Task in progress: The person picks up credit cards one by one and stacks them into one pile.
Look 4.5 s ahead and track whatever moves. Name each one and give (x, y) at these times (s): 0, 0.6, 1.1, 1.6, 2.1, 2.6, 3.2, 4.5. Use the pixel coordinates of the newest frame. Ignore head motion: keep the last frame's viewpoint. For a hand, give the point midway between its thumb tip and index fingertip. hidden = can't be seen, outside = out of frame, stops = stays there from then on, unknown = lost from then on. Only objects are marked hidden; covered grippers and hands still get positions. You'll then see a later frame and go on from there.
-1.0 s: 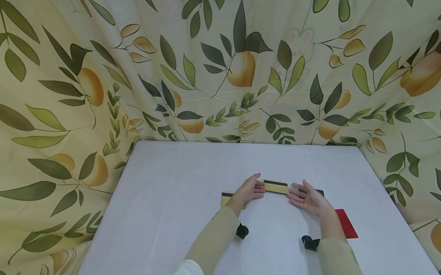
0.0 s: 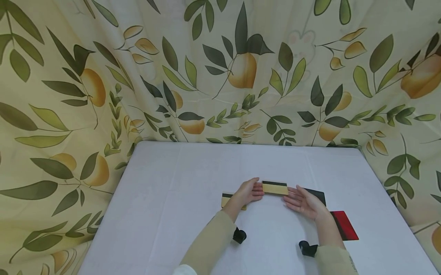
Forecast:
gold card with black stripe: (275, 188) (269, 185) (260, 186) (251, 189) (243, 193) (238, 199) (237, 201) (234, 201)
left hand: (269, 182) (264, 182) (256, 184) (246, 187) (239, 193) (235, 197) (234, 200) (231, 200)
right hand: (300, 186) (292, 187) (281, 188) (272, 191) (263, 195) (258, 200) (256, 203) (253, 203)

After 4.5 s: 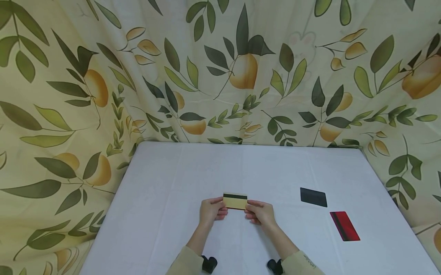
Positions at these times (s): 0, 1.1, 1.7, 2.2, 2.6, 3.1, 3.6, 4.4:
left hand: (232, 201) (232, 201) (231, 200) (232, 197) (251, 192) (277, 191) (285, 188) (296, 185)
right hand: (254, 204) (254, 204) (254, 204) (273, 199) (297, 196) (322, 194) (337, 192) (348, 193)

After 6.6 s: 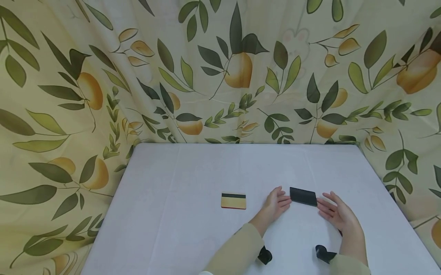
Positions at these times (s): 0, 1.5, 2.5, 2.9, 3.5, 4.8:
black card: (303, 196) (290, 201) (282, 199) (280, 196) (272, 194) (243, 200)
left hand: (292, 189) (282, 195) (275, 195) (273, 194) (269, 195) (240, 200)
right hand: (332, 191) (315, 201) (303, 200) (299, 199) (293, 198) (264, 204)

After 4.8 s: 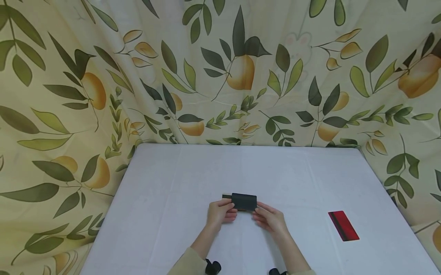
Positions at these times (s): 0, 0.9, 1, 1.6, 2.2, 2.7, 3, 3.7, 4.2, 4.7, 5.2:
black card: (244, 202) (236, 202) stops
left hand: (241, 202) (232, 201) (232, 201) (230, 200) (232, 201) (232, 201) (232, 201) (232, 200) (236, 198) (262, 202) (292, 207)
right hand: (264, 205) (255, 206) (254, 206) (253, 205) (253, 205) (253, 204) (253, 204) (254, 204) (280, 204) (314, 201) (340, 208)

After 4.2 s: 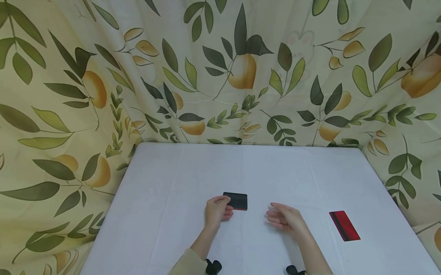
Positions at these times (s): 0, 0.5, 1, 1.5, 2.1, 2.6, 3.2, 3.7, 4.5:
red card with black stripe: (345, 225) (345, 225) (345, 225) (345, 225) (345, 225) (345, 225) (335, 224) (329, 224) (317, 221)
left hand: (237, 198) (263, 201) (293, 206) (307, 206) (321, 208) (328, 212) (324, 211) (321, 211) (310, 209)
right hand: (281, 204) (315, 201) (341, 208) (370, 212) (375, 212) (362, 215) (351, 215) (348, 214) (335, 212)

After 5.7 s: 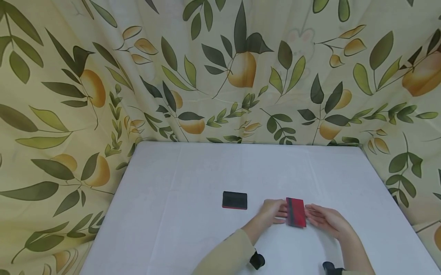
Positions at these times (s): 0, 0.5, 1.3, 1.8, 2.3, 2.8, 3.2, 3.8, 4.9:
red card with black stripe: (296, 212) (288, 207) (281, 202) (282, 202) (277, 210) (276, 213) (276, 212) (264, 192) (244, 194)
left hand: (295, 204) (288, 202) (282, 198) (277, 191) (272, 197) (272, 202) (271, 202) (260, 189) (241, 192)
right hand: (315, 205) (306, 200) (294, 203) (294, 201) (289, 207) (287, 209) (286, 206) (284, 195) (264, 196)

